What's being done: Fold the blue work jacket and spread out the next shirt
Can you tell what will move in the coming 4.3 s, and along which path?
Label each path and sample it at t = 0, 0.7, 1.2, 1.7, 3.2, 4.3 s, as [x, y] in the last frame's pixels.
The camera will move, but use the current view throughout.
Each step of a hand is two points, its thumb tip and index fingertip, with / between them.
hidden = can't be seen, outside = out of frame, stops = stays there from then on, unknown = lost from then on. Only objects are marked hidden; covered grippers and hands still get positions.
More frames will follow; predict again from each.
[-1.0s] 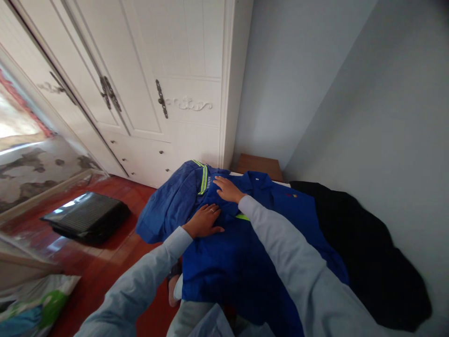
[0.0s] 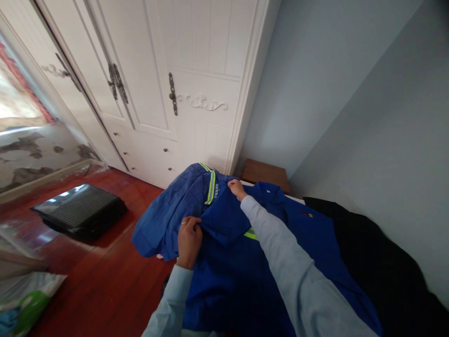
royal blue work jacket with reflective stripe: [249, 262] [249, 255] [261, 278] [267, 278] [258, 273] [251, 264]
left hand: [194, 224]/[201, 222] [238, 232]/[230, 215] [244, 241]/[236, 222] [231, 236]/[230, 237] [203, 217]/[201, 218] [202, 213]/[203, 215]
right hand: [229, 182]/[226, 184] [217, 192]/[219, 183] [214, 203]/[212, 194] [244, 210]/[249, 209] [242, 194]/[242, 192] [221, 187]/[219, 188]

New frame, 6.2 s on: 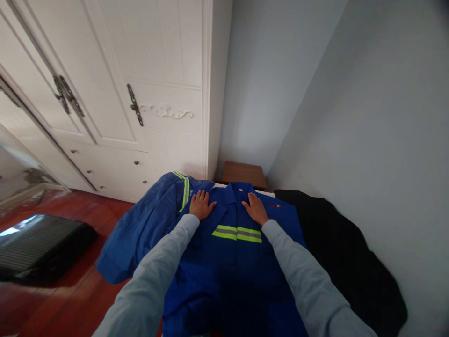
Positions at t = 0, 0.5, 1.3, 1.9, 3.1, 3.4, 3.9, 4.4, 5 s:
royal blue work jacket with reflective stripe: [236, 258] [235, 258] [236, 259] [237, 260] [235, 270] [231, 270] [230, 268] [222, 264] [225, 264]
left hand: [215, 202]/[209, 193] [205, 186]/[204, 188] [199, 187]/[195, 189] [212, 205]/[213, 200] [174, 233]/[174, 224] [170, 230]/[171, 231] [180, 233]/[185, 219] [177, 233]/[182, 227] [183, 230]/[185, 229]
right hand: [244, 202]/[248, 194] [247, 204]/[251, 191] [249, 203]/[252, 194] [249, 203]/[251, 194] [220, 211]/[215, 198] [198, 225]/[197, 211] [201, 199]/[203, 191] unknown

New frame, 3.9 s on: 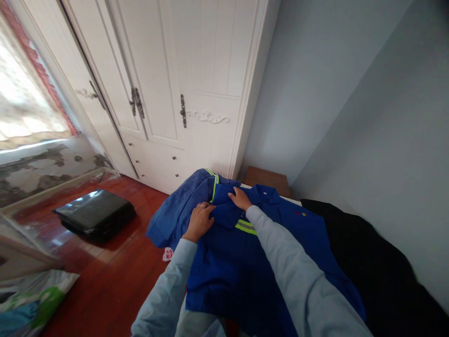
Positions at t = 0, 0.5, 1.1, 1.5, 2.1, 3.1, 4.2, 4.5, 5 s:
royal blue work jacket with reflective stripe: [253, 258] [246, 252] [249, 253] [246, 252] [259, 257] [259, 257] [259, 259] [260, 273] [272, 297]
left hand: [211, 218]/[216, 208] [208, 218]/[212, 214] [214, 216]/[215, 216] [227, 219]/[223, 208] [228, 218]/[223, 208] [201, 269]/[199, 260] [198, 311]/[194, 299] [189, 318]/[186, 300] [178, 316]/[177, 292]

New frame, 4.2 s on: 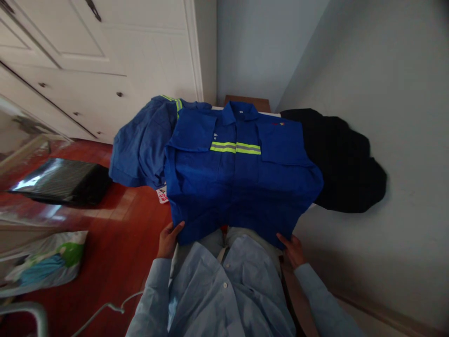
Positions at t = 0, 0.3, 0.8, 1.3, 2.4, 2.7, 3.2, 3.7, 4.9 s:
royal blue work jacket with reflective stripe: [236, 175] [234, 181] [238, 191] [240, 196] [245, 128] [245, 133] [242, 135] [238, 133] [238, 133]
left hand: [184, 222]/[182, 217] [169, 227]/[167, 217] [139, 225]/[139, 210] [105, 161]/[118, 157] [184, 87]/[181, 91] [189, 97]/[186, 98] [190, 100]/[186, 99] [229, 117]/[224, 108] [209, 115]/[202, 107]
right hand: [277, 233]/[278, 227] [296, 234]/[305, 219] [367, 243]/[346, 219] [412, 195]/[395, 186] [300, 110]/[304, 111] [297, 110]/[301, 109] [295, 116]/[298, 116] [245, 113]/[246, 107] [273, 124]/[278, 118]

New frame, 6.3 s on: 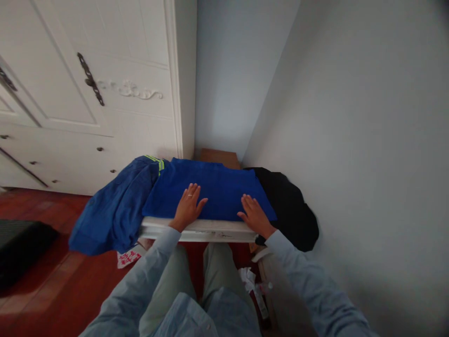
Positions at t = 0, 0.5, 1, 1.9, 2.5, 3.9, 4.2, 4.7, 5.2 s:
royal blue work jacket with reflective stripe: [214, 192] [214, 192] [214, 192] [214, 192] [210, 189] [215, 195] [215, 194] [244, 198] [332, 231]
left hand: [205, 199]/[199, 188] [205, 205]/[203, 198] unknown
right hand: [239, 211]/[241, 198] [244, 187]/[247, 181] [246, 178]/[249, 174] [223, 216]/[219, 213] [271, 206]/[264, 203] [248, 173]/[249, 174] [251, 169]/[252, 168] [279, 161]/[279, 166] [410, 208]/[411, 217]

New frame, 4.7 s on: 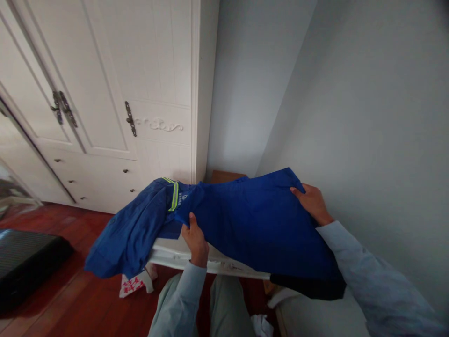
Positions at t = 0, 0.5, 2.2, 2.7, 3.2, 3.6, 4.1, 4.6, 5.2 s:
royal blue work jacket with reflective stripe: [256, 225] [358, 273] [289, 235] [293, 234] [295, 237] [297, 239] [301, 237] stops
left hand: [192, 213]/[193, 211] [266, 202]/[269, 201] unknown
right hand: [291, 187]/[292, 193] outside [344, 284]/[338, 284] [348, 280]/[344, 283] [363, 292]/[361, 296] [366, 289]/[369, 297] [361, 291]/[366, 294] [293, 210]/[296, 206] [289, 211]/[294, 209]

